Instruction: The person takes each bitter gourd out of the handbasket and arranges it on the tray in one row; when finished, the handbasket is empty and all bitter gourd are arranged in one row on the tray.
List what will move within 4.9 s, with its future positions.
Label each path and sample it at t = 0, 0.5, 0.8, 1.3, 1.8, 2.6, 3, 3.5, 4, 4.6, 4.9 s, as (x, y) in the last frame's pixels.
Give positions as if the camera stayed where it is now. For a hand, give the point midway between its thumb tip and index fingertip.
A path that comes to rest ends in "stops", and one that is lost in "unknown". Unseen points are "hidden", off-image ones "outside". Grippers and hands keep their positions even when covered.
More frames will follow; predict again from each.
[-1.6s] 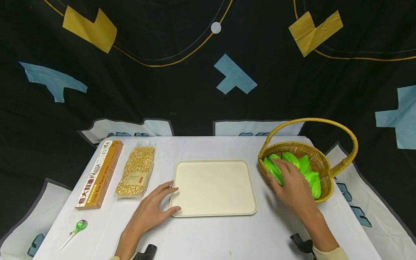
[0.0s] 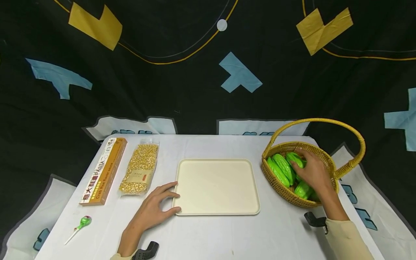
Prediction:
green bitter gourd: (296, 161) (295, 161) (295, 162) (296, 160) (294, 159) (278, 166) (267, 168) (251, 171) (237, 173) (219, 173) (212, 173)
right hand: (288, 156) (288, 158) (289, 161) (291, 161) (290, 160) (277, 168) (265, 169) (248, 172) (234, 174) (216, 173) (209, 173)

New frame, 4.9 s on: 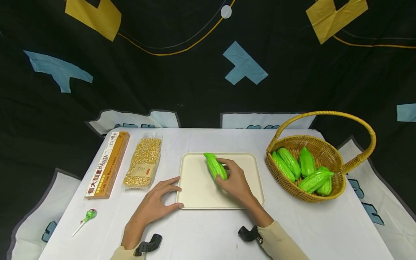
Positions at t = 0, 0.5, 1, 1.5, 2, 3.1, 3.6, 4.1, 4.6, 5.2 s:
green bitter gourd: (216, 168) (205, 167) (195, 167) (193, 167) (189, 167) stops
right hand: (212, 167) (201, 166) (192, 166) (188, 165) (185, 165) (190, 164) (201, 161) (217, 157) (234, 155) (249, 154)

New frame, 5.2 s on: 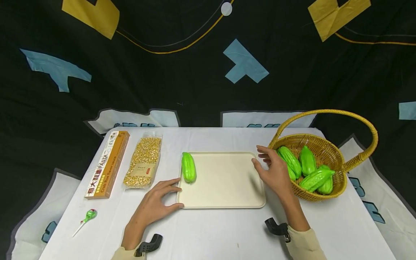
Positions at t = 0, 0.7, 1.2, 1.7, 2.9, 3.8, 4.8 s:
green bitter gourd: (291, 161) (291, 161) (291, 161) (291, 161) (288, 158) (290, 155) (296, 153)
right hand: (250, 153) (266, 151) (274, 151) (280, 150) (281, 151) (284, 150) (290, 144)

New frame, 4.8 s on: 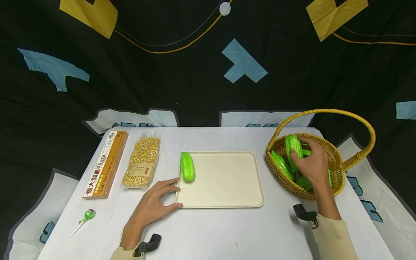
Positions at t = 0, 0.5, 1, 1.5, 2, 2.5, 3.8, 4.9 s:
green bitter gourd: (294, 152) (291, 155) (282, 159) (271, 163) (250, 170) (240, 170) (214, 169) (202, 167)
right hand: (289, 144) (287, 146) (280, 151) (268, 156) (245, 162) (235, 161) (209, 159) (197, 158)

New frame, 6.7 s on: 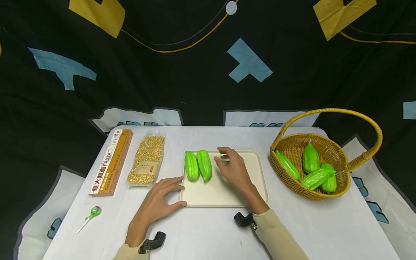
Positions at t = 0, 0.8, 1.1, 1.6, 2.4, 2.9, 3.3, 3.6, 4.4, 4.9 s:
right hand: (212, 153) (232, 151) (239, 149) (250, 150) (270, 150) (279, 151) (280, 153) stops

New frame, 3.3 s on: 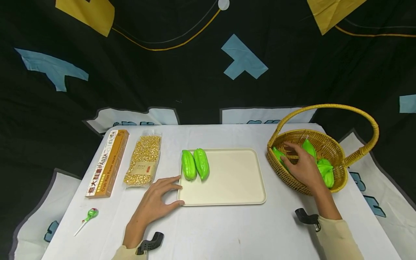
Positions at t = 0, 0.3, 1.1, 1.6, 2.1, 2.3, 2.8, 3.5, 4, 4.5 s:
green bitter gourd: (280, 157) (280, 157) (282, 157) (283, 157) (286, 157) (287, 157) (288, 155) (279, 157) (266, 160) (251, 161)
right hand: (277, 150) (277, 151) (274, 154) (276, 153) (280, 149) (282, 150) (283, 148) (275, 147) (263, 148) (249, 150)

